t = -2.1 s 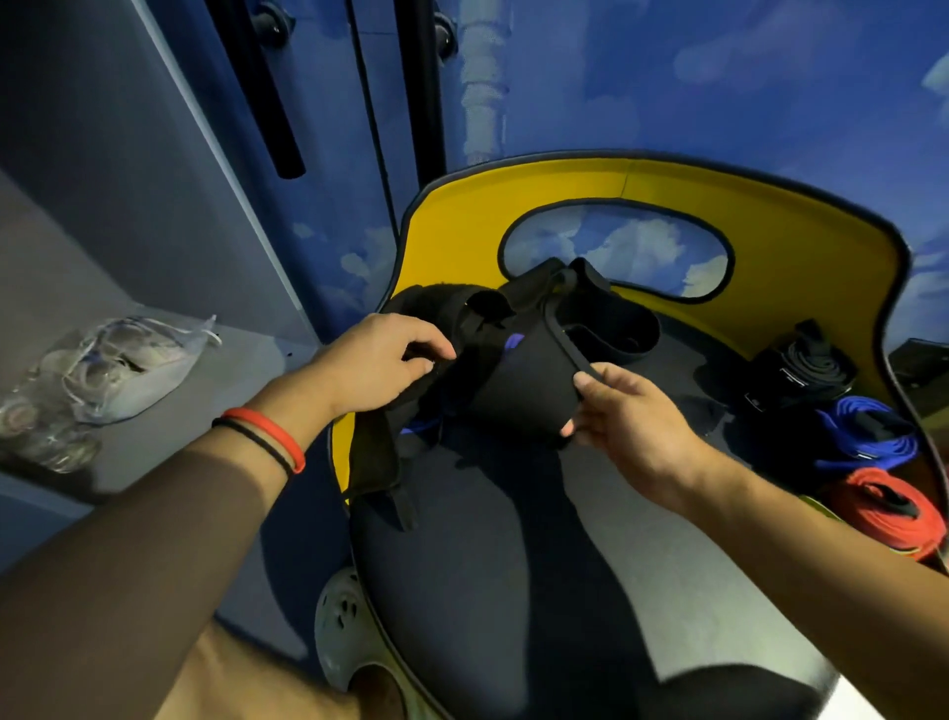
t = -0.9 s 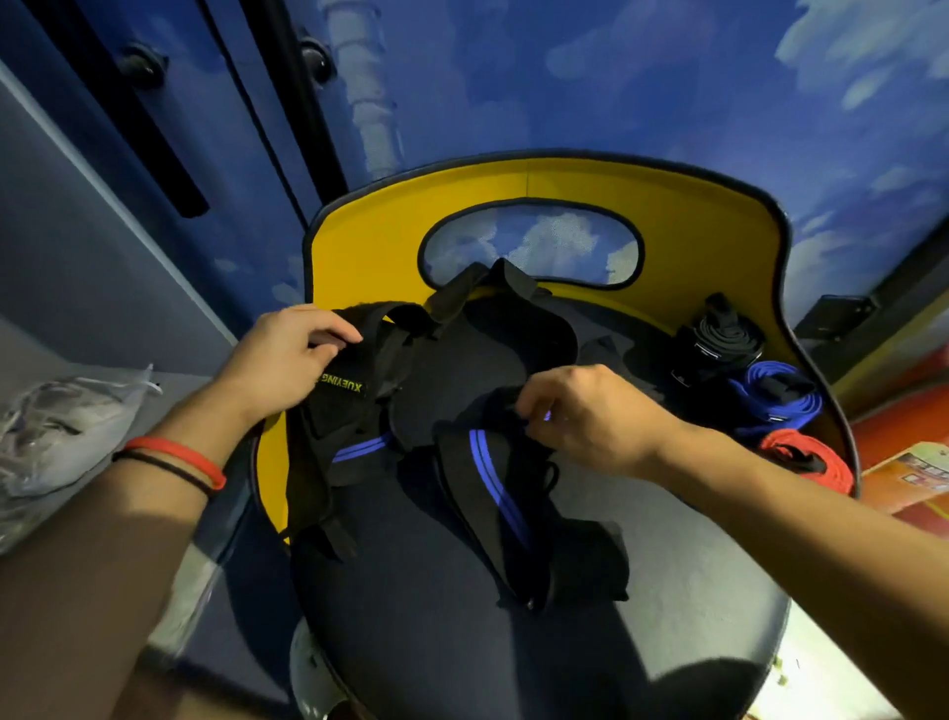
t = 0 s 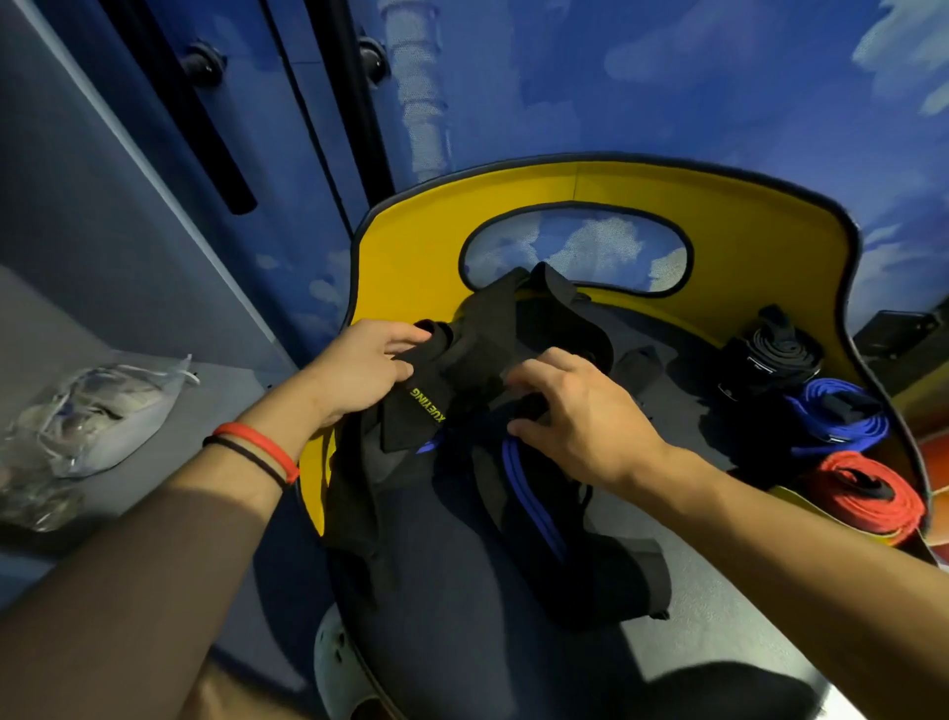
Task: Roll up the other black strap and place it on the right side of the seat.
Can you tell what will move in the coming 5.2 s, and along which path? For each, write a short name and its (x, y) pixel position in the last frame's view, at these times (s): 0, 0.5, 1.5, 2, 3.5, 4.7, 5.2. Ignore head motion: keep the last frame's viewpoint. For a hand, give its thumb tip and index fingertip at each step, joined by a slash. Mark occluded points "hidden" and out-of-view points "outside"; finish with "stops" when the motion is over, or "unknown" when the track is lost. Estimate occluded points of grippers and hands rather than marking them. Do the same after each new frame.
black wrist strap with yellow logo: (356, 468) (394, 404) (437, 468) (413, 450) (604, 372) (686, 488) (656, 503)
black strap with blue stripes: (531, 497) (548, 500) (611, 493) (566, 494) (653, 507) (409, 473) (432, 410)
black strap with blue stripes: (423, 393) (452, 443) (521, 391) (470, 310) stops
left hand: (404, 369)/(433, 334) (418, 362)/(445, 325) (485, 424)/(507, 396) (434, 371)/(432, 326) (557, 307)/(593, 295) (390, 396)/(421, 409) (605, 422)/(613, 373)
right hand: (509, 422)/(506, 374) (536, 427)/(527, 376) (551, 392)/(555, 377) (560, 438)/(556, 434) (680, 281)/(658, 260) (709, 452)/(705, 428) (635, 444)/(646, 446)

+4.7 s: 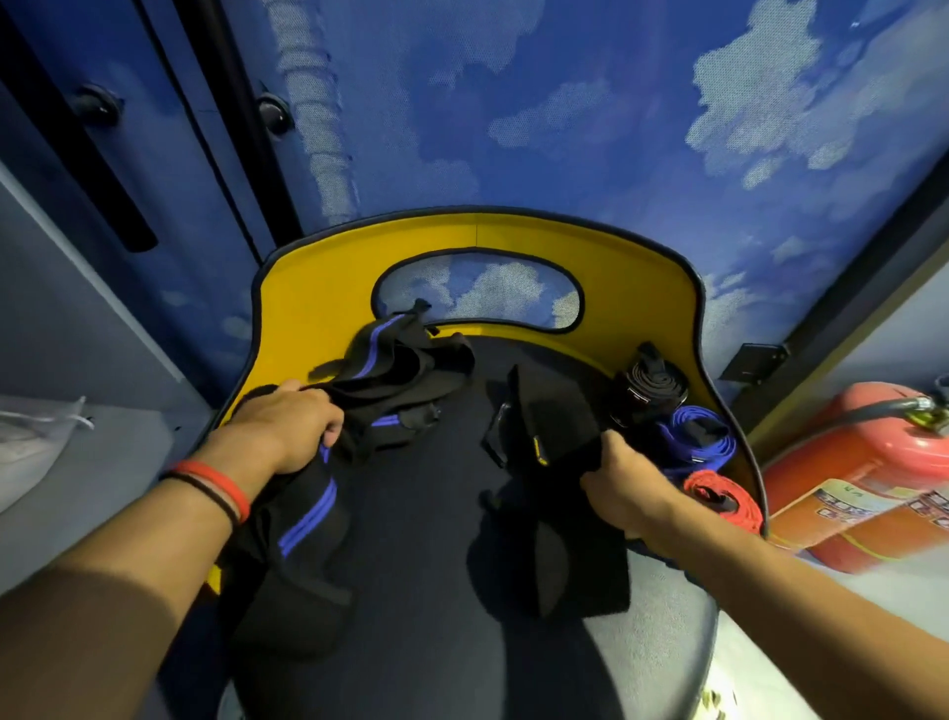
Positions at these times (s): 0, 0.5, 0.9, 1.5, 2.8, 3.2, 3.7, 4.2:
black wrist strap with yellow logo: (571, 512) (538, 532) (542, 519) (558, 601) (559, 581) (516, 574) stops
black wrist strap with yellow logo: (423, 379) (423, 379) (423, 379) (423, 379) (423, 379) (423, 379) (423, 379) (364, 386)
black strap with blue stripes: (304, 517) (330, 451) (330, 451) (330, 451) (330, 451) (302, 511) (301, 494) (405, 511)
left hand: (293, 437)/(325, 449) (500, 454)/(509, 407) (521, 422)/(538, 355) (507, 452)/(526, 388) (503, 455)/(517, 424) (371, 408)/(387, 394) (310, 435)/(339, 397) (325, 426)/(332, 427)
right hand: (593, 477)/(592, 455) (526, 474)/(539, 474) (531, 618)/(525, 592) (561, 602)/(602, 588) (533, 473)/(530, 430) (447, 443)/(450, 434) (365, 444)/(375, 400) (457, 406)/(470, 390)

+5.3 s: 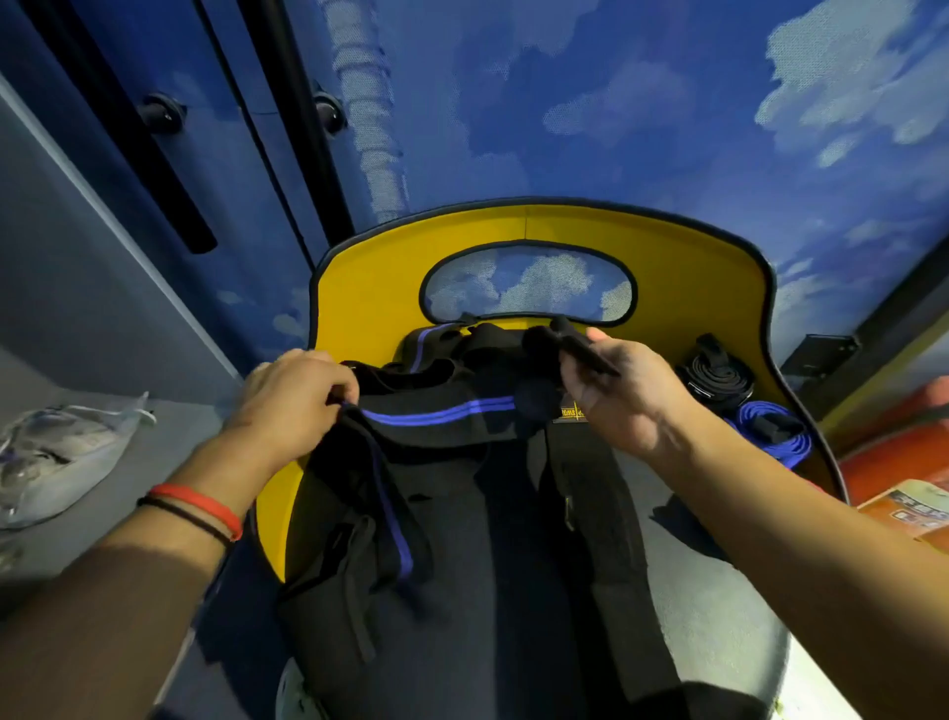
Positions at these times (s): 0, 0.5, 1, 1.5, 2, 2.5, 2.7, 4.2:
black wrist strap with yellow logo: (497, 353) (503, 358) (491, 350) (442, 342) (431, 371) (499, 436) (520, 468) (521, 528)
black strap with blue stripes: (437, 416) (440, 419) (372, 516) (372, 516) (372, 516) (372, 516) (372, 516) (374, 553)
black strap with blue stripes: (423, 349) (423, 349) (423, 349) (417, 357) (410, 366) (403, 376) (410, 393) (367, 379)
left hand: (337, 405)/(354, 409) (361, 381)/(395, 364) (497, 352)/(504, 371) (469, 344)/(469, 335) (416, 350)/(437, 346) (384, 346)/(377, 350) (400, 380)/(353, 301) (430, 486)/(438, 432)
right hand: (580, 358)/(579, 324) (567, 395)/(549, 345) (486, 474)/(461, 476) (464, 474)/(447, 475) (446, 419)/(478, 375) (553, 343)/(557, 365) (541, 337)/(570, 373) (517, 430)/(513, 387)

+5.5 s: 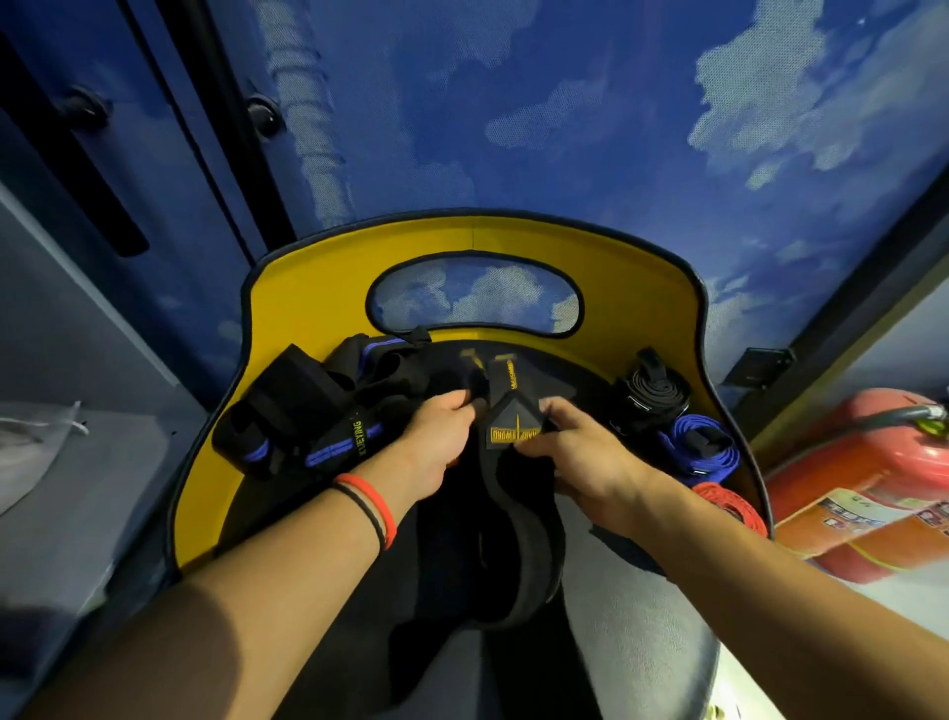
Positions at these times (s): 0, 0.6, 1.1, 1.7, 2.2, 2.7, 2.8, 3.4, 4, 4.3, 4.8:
black wrist strap with yellow logo: (537, 638) (504, 579) (491, 581) (495, 581) (502, 584) (502, 605) (512, 610) (514, 591) (567, 592) (543, 571) (529, 543)
black wrist strap with yellow logo: (526, 542) (525, 496) (519, 498) (519, 497) (516, 500) (477, 491) (475, 447) (487, 464) (539, 544) (543, 527) (534, 531)
left hand: (483, 399)/(491, 391) (477, 372)/(491, 338) (474, 385)/(472, 332) (457, 366)/(463, 326) (481, 365)/(486, 335) (454, 367)/(439, 324) (457, 363)/(441, 322) (447, 356)/(439, 318) (493, 349)/(497, 339) (495, 379)/(503, 351) (493, 371)/(465, 340)
right hand: (518, 449)/(517, 426) (531, 400)/(500, 375) (521, 384)/(509, 335) (521, 382)/(506, 335) (517, 380)/(502, 339) (444, 440)/(514, 388) (429, 482)/(513, 373) (470, 538)/(522, 402) (469, 416)/(512, 387) (523, 364)/(520, 376) (536, 368)/(510, 372)

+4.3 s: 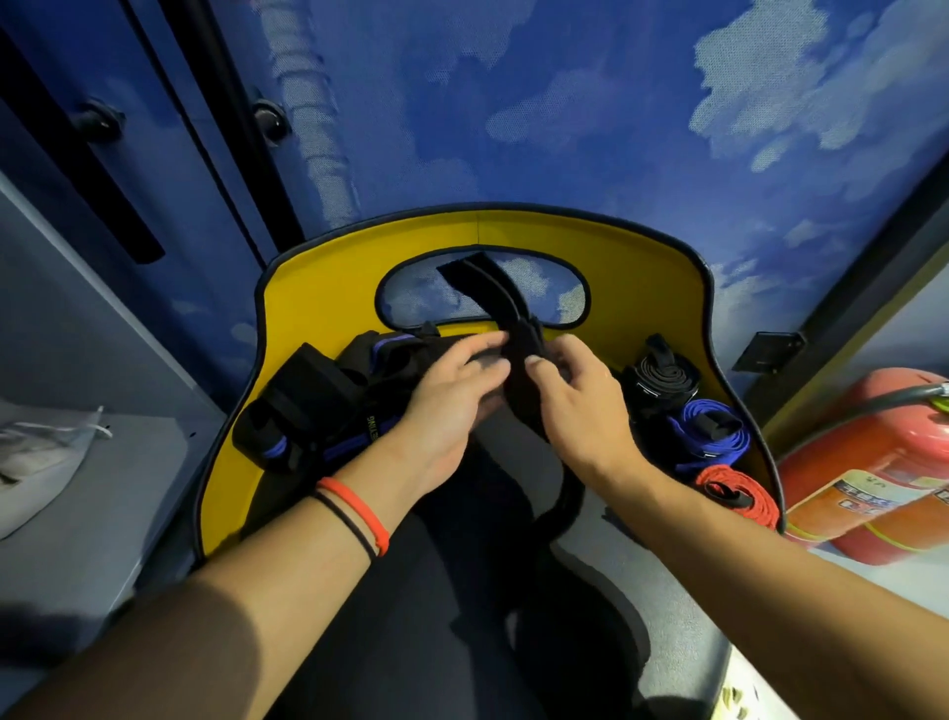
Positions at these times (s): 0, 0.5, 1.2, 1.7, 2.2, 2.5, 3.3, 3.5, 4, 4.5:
black wrist strap with yellow logo: (556, 542) (547, 516) (548, 531) (522, 529) (494, 501) (497, 514) (520, 525) (524, 522) (527, 529) (528, 528)
black wrist strap with yellow logo: (556, 512) (547, 516) (548, 531) (522, 529) (494, 501) (497, 514) (520, 525) (524, 522) (527, 529) (528, 528)
left hand: (504, 370)/(511, 342) (502, 362)/(474, 332) (517, 391)/(522, 362) (481, 414)/(500, 389) (458, 411)/(485, 387) (447, 419)/(493, 410) (521, 479)/(497, 416) (523, 478)/(497, 416) (532, 488)/(521, 468) (516, 497)/(519, 458)
right hand: (531, 354)/(528, 365) (544, 357)/(519, 362) (489, 443)/(551, 387) (485, 471)/(519, 423) (465, 453)/(501, 403) (472, 476)/(506, 420) (511, 599)/(536, 500) (521, 622)/(540, 522) (520, 644)/(546, 538) (511, 655)/(549, 545)

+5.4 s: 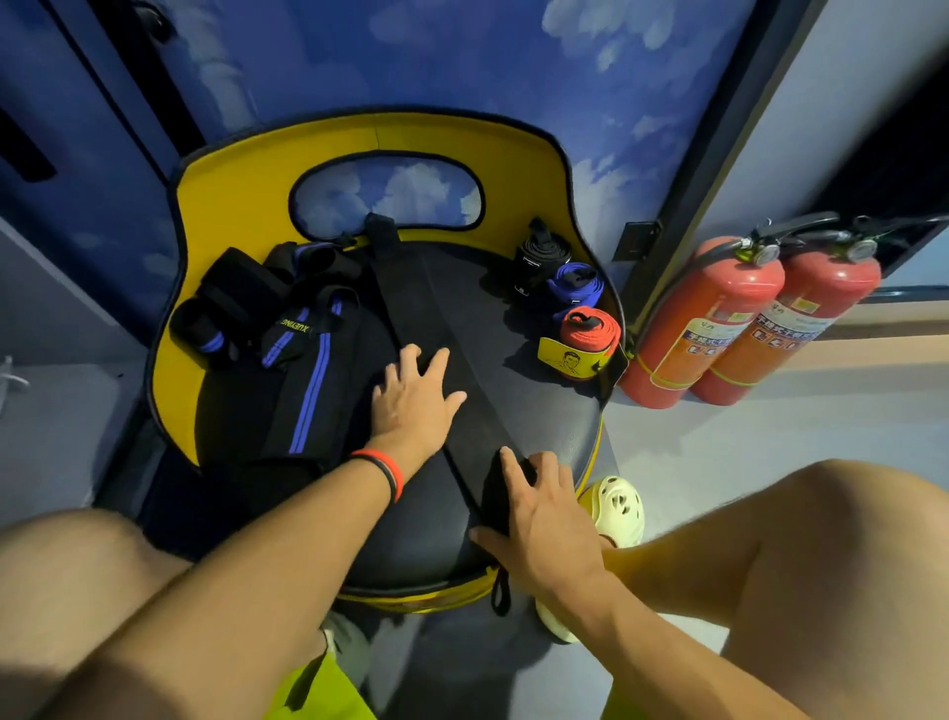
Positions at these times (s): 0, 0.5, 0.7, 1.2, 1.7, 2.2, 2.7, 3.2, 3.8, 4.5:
black wrist strap with yellow logo: (449, 379) (442, 367) (445, 378) (465, 409) (460, 396) (459, 392) (452, 386) (449, 382) (446, 376) (443, 369)
black wrist strap with yellow logo: (449, 379) (442, 367) (445, 378) (465, 409) (460, 396) (459, 392) (452, 386) (449, 382) (446, 376) (443, 369)
left hand: (461, 392)/(442, 353) (495, 412)/(460, 370) (489, 444)/(483, 423) (503, 528)/(505, 532) (513, 544)/(508, 523) (515, 539)/(493, 539) (511, 529)/(494, 538) (507, 541)/(495, 525) (496, 514)/(487, 511) (490, 510)/(476, 498)
right hand: (471, 522)/(506, 440) (489, 549)/(508, 468) (491, 561)/(508, 469) (540, 528)/(540, 534) (546, 509)/(539, 519) (533, 504)/(544, 510) (528, 505)/(533, 507) (527, 496)/(551, 482) (513, 484)/(517, 481) (516, 473)/(507, 463)

